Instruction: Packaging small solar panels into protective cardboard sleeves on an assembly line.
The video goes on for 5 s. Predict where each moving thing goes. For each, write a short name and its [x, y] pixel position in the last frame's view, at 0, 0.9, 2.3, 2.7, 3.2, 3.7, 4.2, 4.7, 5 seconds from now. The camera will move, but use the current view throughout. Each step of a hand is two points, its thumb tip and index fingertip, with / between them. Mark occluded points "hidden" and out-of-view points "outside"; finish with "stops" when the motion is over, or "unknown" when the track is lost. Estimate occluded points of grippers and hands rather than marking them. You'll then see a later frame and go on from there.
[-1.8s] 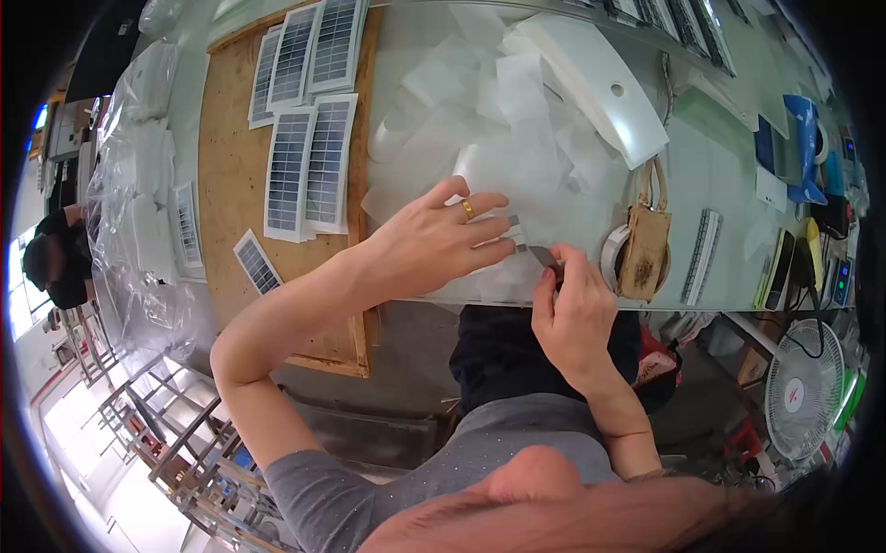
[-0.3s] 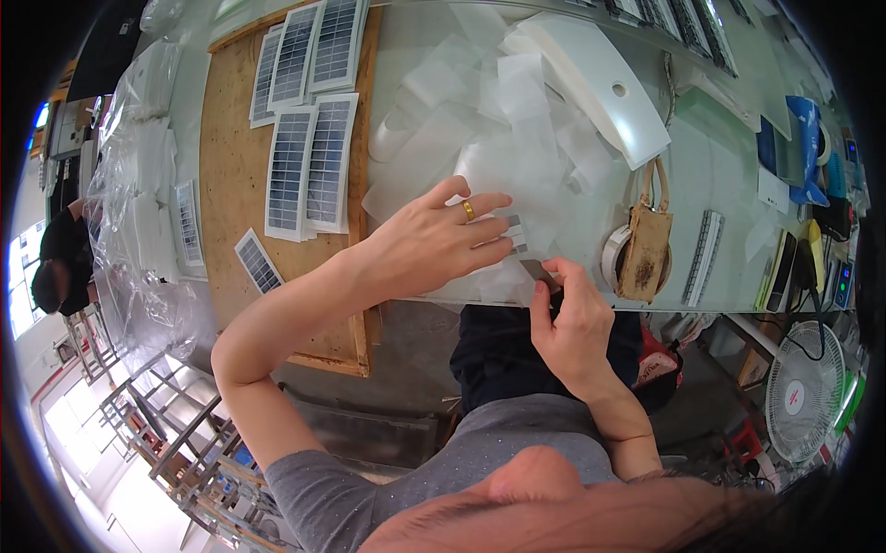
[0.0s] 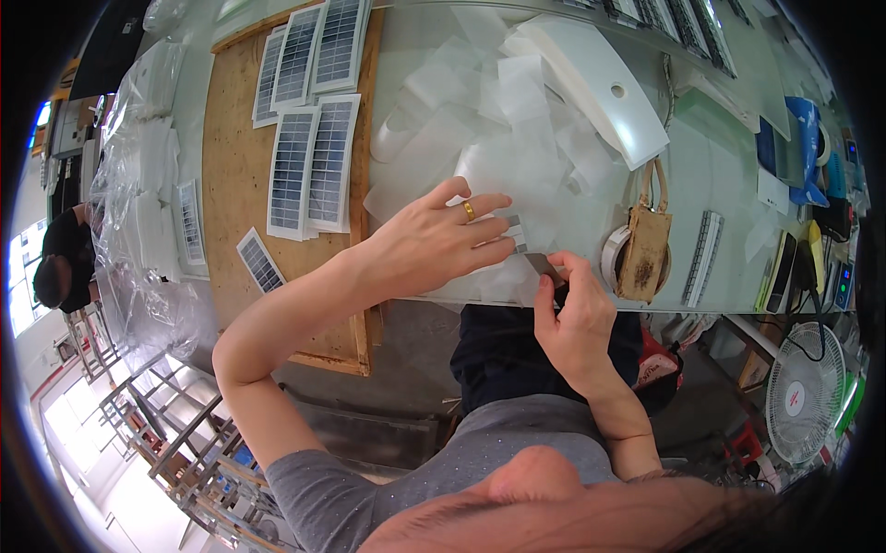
small white-framed solar panel: [493, 241] [499, 244] [236, 89] [265, 77] stops
small white-framed solar panel: [260, 264] [260, 264] hidden [285, 249] [250, 236] [229, 255] [524, 358] [548, 384] [549, 383]
black-handled knife: [551, 274] [538, 307] [574, 327] [570, 320] [558, 328] [561, 336] [632, 328] [649, 341] [648, 353]
left hand: [476, 249]/[496, 245] [483, 241]/[535, 227] [257, 71]/[253, 62] [271, 217]/[216, 212] [244, 256]/[233, 264] [211, 296]/[212, 290] [465, 368]/[476, 356] [441, 325]/[502, 344] [455, 340]/[508, 356]
right hand: [547, 277]/[555, 260] [538, 312]/[539, 247] [560, 328]/[571, 301] [551, 321]/[559, 292] [546, 340]/[555, 313] [537, 341]/[544, 319] [594, 300]/[593, 289] [630, 309]/[630, 312] [622, 320]/[628, 325]

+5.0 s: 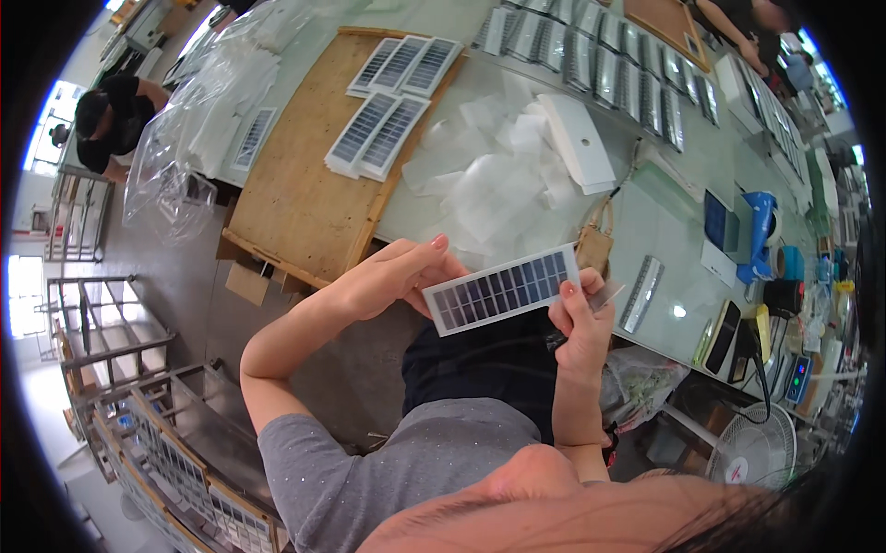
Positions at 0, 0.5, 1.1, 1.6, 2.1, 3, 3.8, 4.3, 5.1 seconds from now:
small white-framed solar panel: [503, 289] [526, 305] [566, 317] [561, 301] [561, 298] [560, 298] [562, 296] [562, 283] [349, 67]
black-handled knife: [584, 315] [601, 309] [630, 290] [623, 309] [624, 306] [621, 306] [621, 305] [619, 301] hidden
left hand: [445, 233]/[472, 288] [500, 308]/[529, 297] [537, 341]/[569, 306] [540, 324]/[563, 288] [534, 311]/[561, 281] [536, 311]/[560, 283] [537, 312]/[560, 289] [531, 291]/[549, 276] [356, 57]/[356, 64]
right hand: [564, 280]/[568, 288] [581, 277]/[575, 284] [619, 272]/[592, 268] [591, 300]/[581, 289] [587, 297]/[580, 288] [585, 295]/[579, 287] [586, 295]/[582, 289] [584, 288]/[582, 284] [611, 337]/[615, 320]

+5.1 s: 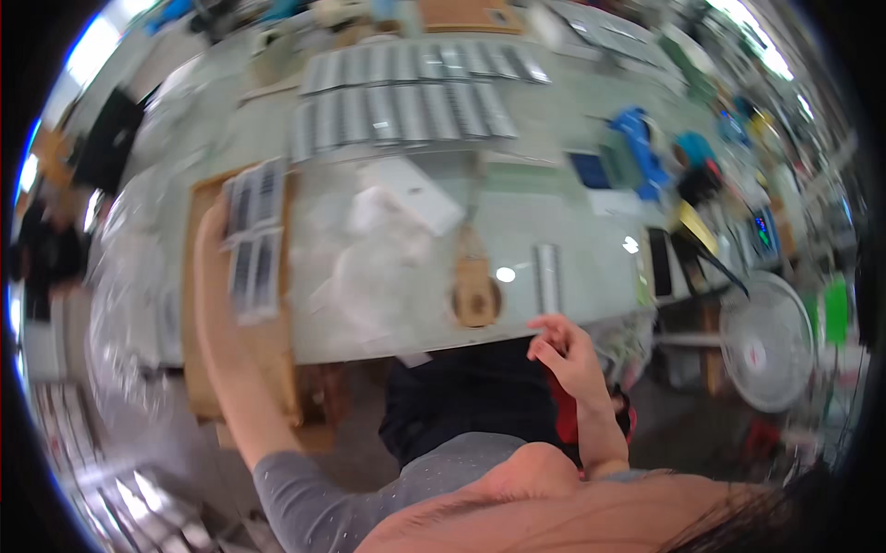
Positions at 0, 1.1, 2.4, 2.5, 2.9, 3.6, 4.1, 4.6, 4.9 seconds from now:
clear glass plate: hidden hidden [462, 339] [463, 339] [509, 361] [602, 380] [531, 359] [486, 288] [484, 284]
small translucent film scrap: hidden hidden hidden hidden [417, 350] [417, 350] [417, 350] [427, 354] [419, 306]
left hand: [238, 193]/[242, 198] [416, 333]/[414, 300] [417, 359]/[424, 350] [425, 361]/[430, 350] [500, 351]/[521, 342] [564, 397]/[577, 407] [496, 393]/[506, 370] [413, 356]/[419, 352] [413, 315]/[409, 308]
right hand: [536, 343]/[535, 326] [587, 331]/[600, 308] [499, 333]/[493, 330] [501, 334]/[495, 331] [505, 398]/[509, 368] [682, 377]/[681, 388] [551, 317]/[551, 294] [500, 268]/[501, 245] [473, 300]/[472, 265]

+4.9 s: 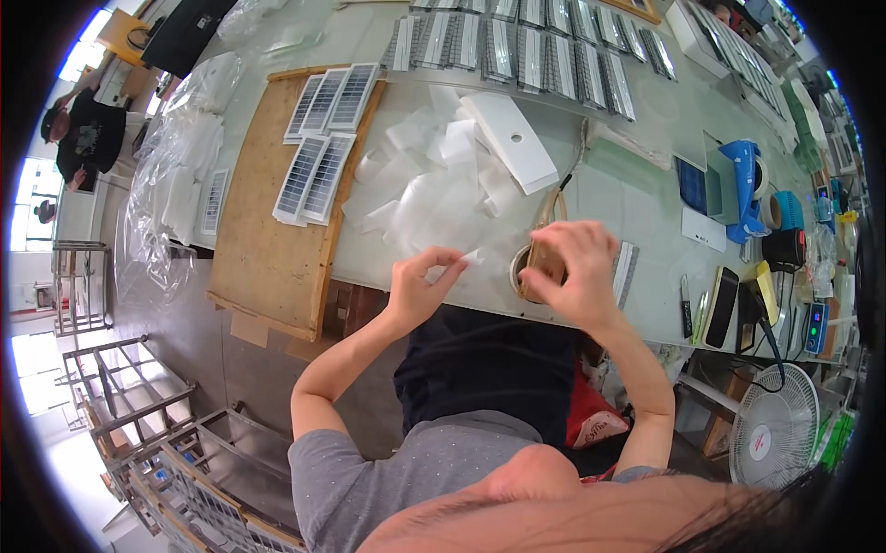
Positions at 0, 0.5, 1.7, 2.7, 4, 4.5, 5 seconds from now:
translucent film sheet: hidden [460, 282] [546, 270] [542, 264] [542, 264] hidden hidden
grey solar cell strip: [624, 272] [624, 272] [624, 272] [624, 272] [615, 285] [546, 270] [545, 271]
small translucent film scrap: [468, 259] [444, 155] hidden hidden hidden hidden hidden
left hand: [459, 267]/[456, 259] [438, 165]/[434, 162] [516, 321]/[522, 317] [512, 331]/[518, 314] [510, 336]/[530, 320] stops
right hand: [530, 271]/[541, 234] [498, 311]/[503, 312] [566, 236]/[573, 235] [581, 232]/[590, 220] [623, 269]/[631, 242] [555, 247]/[562, 227] [555, 248]/[563, 228]

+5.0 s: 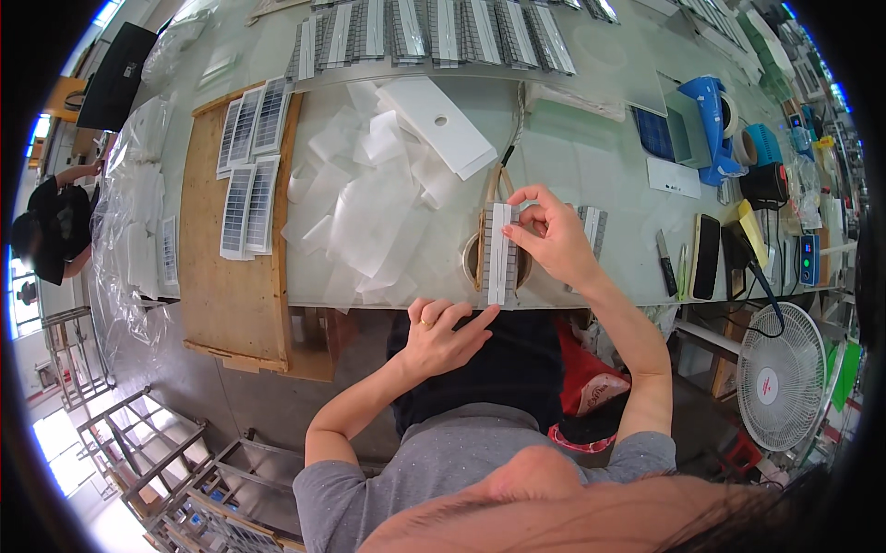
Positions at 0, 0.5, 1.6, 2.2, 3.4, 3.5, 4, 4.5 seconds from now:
white backing sheet with hole: hidden hidden [435, 126] [436, 129] [496, 254] [497, 254] [499, 253] hidden
left hand: [482, 332]/[496, 311] [482, 331]/[496, 309] [479, 325]/[493, 308] [453, 161]/[444, 142] [464, 313]/[476, 311] [464, 313]/[476, 311] [478, 299]/[489, 290] [504, 259]/[503, 234]
right hand: [508, 228]/[514, 205] [506, 232]/[514, 208] [501, 227]/[512, 210] [501, 224]/[510, 216] [496, 249]/[518, 239] [497, 248]/[519, 239] [498, 271]/[533, 230] [534, 240]/[558, 232]

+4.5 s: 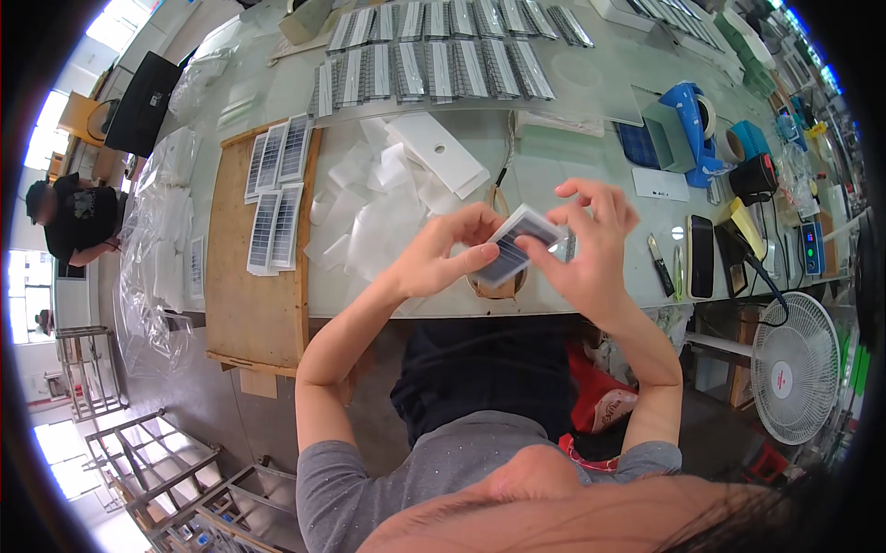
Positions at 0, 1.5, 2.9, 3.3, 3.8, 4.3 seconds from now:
clear glass plate: [516, 245] [247, 189] [238, 192] stops
left hand: [497, 260]/[496, 240] [239, 197]/[233, 186] [440, 257]/[431, 221] [438, 257]/[427, 220] [434, 255]/[424, 218] [441, 260]/[428, 223]
right hand: [523, 243]/[543, 233] [544, 300]/[571, 256] [568, 454]/[595, 451] [566, 494]/[587, 499] [576, 349]/[584, 339] [556, 300]/[557, 296]

